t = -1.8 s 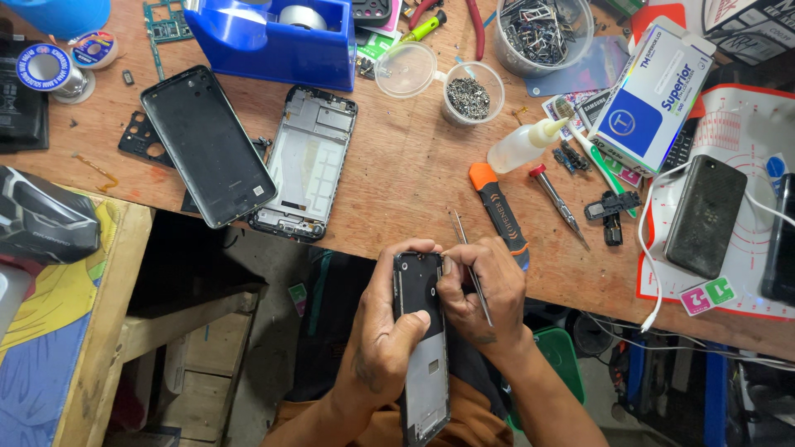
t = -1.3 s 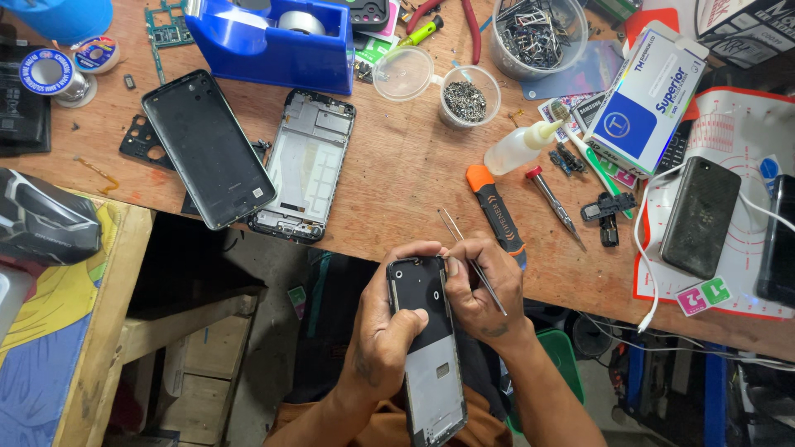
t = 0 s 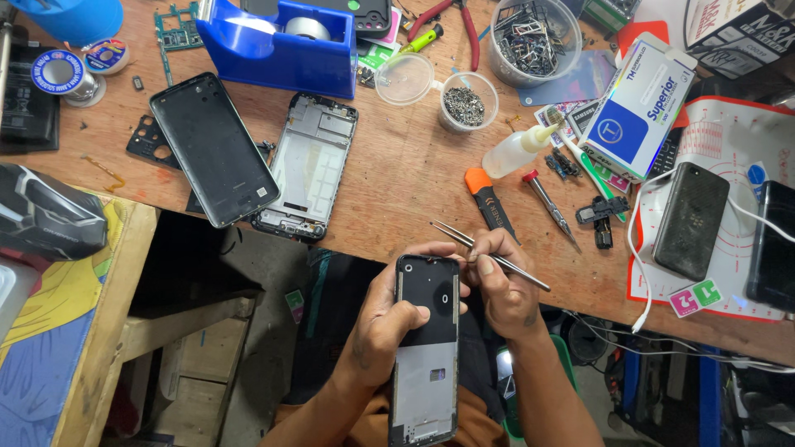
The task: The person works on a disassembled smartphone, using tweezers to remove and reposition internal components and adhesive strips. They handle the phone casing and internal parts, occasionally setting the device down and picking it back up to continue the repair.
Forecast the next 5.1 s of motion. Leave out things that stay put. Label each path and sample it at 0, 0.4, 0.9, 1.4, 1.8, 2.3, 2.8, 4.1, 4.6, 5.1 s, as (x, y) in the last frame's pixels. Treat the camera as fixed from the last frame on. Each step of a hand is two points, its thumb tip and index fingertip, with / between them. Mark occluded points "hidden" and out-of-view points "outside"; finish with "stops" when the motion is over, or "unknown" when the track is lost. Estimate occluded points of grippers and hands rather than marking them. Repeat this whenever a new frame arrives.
black and silver phone chassis: (425, 348) (414, 340) (408, 342) (412, 350) (409, 349) (408, 347) (405, 343) (422, 352) (413, 354) (404, 347)
metal tweezers: (492, 256) (506, 256) (475, 263) (461, 268) (464, 278) (469, 274) (490, 278) (459, 280) (470, 276) (500, 281)
left hand: (415, 316)/(449, 250) (402, 302)/(432, 241) (391, 305)/(421, 240) (402, 315)/(429, 244) (401, 309)/(436, 262) (394, 304)/(433, 266) (383, 300)/(416, 241) (414, 318)/(421, 241) (404, 318)/(427, 245) (387, 308)/(413, 232)
right hand: (481, 260)/(474, 259) (502, 252)/(493, 253) (458, 264)/(450, 252) (441, 268)/(443, 260) (444, 265)/(449, 263) (449, 264)/(453, 259) (482, 261)/(474, 272) (442, 277)/(445, 269) (447, 265)/(452, 264) (489, 256)/(477, 274)

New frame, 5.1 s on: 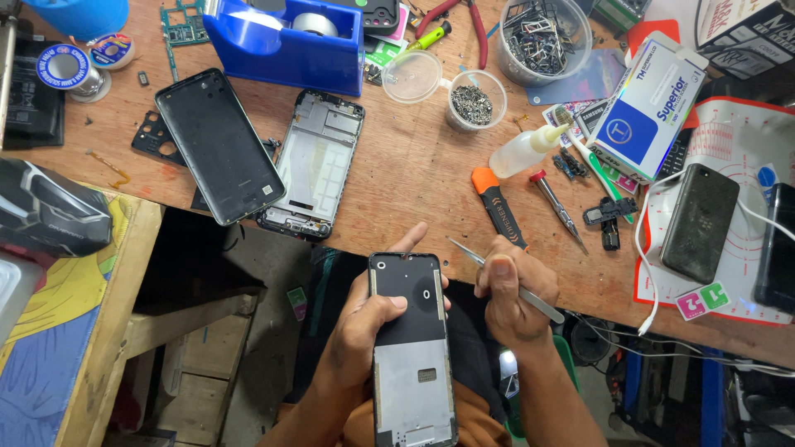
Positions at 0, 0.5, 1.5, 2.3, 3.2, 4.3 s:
black and silver phone chassis: (410, 346) (410, 351) (361, 314) (402, 335) (375, 300) (361, 277)
metal tweezers: (507, 281) (483, 266) (477, 272) (476, 272) (471, 266) (478, 304)
left hand: (394, 308)/(418, 231) (386, 277)/(421, 236) (442, 302)/(396, 224) (461, 321)/(428, 234) (442, 288)/(403, 220) (428, 278)/(397, 207)
right hand: (496, 256)/(483, 273) (465, 276)/(465, 258) (455, 271)/(450, 262) (454, 276)/(459, 271) (451, 265)/(459, 259) (468, 294)/(461, 273)

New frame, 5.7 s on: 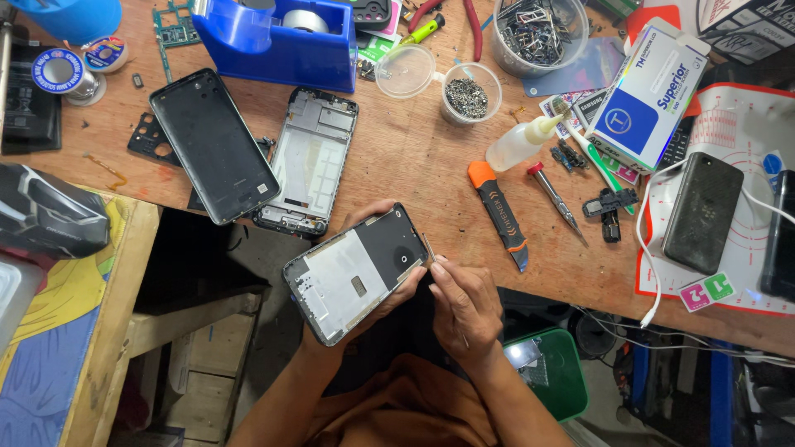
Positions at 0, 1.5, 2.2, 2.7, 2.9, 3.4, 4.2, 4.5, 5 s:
black and silver phone chassis: (356, 272) (343, 273) (338, 271) (337, 271) (337, 269) (337, 270) (331, 269) (325, 275) (258, 294)
translucent squeeze bottle with yellow nozzle: (519, 144) (519, 144) (519, 144) (523, 136) (534, 96) stops
orange and black utility knife: (499, 211) (499, 211) (499, 211) (499, 211) (499, 211) (494, 200) (541, 189) stops
left hand: (423, 279)/(391, 206) (418, 285)/(397, 221) (413, 279)/(389, 215) (413, 276)/(387, 212) (414, 275)/(386, 212) (414, 270)/(385, 209) (406, 263)/(373, 204) (401, 266)/(363, 204) (348, 267)/(291, 199)
right hand: (433, 279)/(436, 264) (493, 264)/(481, 261) (503, 250)/(499, 247) (502, 147)/(530, 136) (507, 106)/(540, 100) (487, 216)/(517, 200) (465, 331)/(437, 280) (513, 270)/(504, 209) (468, 313)/(418, 275)

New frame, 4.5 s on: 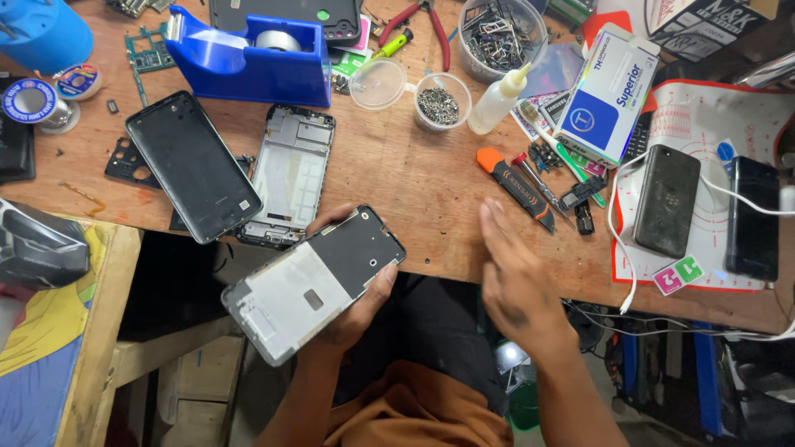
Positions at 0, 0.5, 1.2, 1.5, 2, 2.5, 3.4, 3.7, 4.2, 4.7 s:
black and silver phone chassis: (316, 283) (250, 306) (221, 316) (251, 319) (354, 267) (365, 263) (367, 261) (365, 261) (363, 257) (369, 243)
metal tweezers: hidden hidden hidden hidden hidden (456, 268) (453, 268) (450, 264) (447, 259) (450, 251)
left hand: (389, 268)/(348, 211) (338, 273)/(277, 211) (316, 279)/(248, 217) (340, 280)/(307, 241) (415, 265)/(382, 197) (427, 271)/(401, 208) (430, 265)/(405, 210) (428, 266)/(401, 207) (427, 262)/(396, 209) (425, 259)/(392, 204)
right hand: (497, 265)/(483, 207) (458, 310)/(406, 277) (434, 304)/(392, 273) (426, 274)/(383, 226) (461, 224)/(489, 177) (459, 277)/(452, 252) (457, 289)/(444, 251) (456, 286)/(444, 249) (457, 279)/(440, 248) (460, 267)/(449, 242)

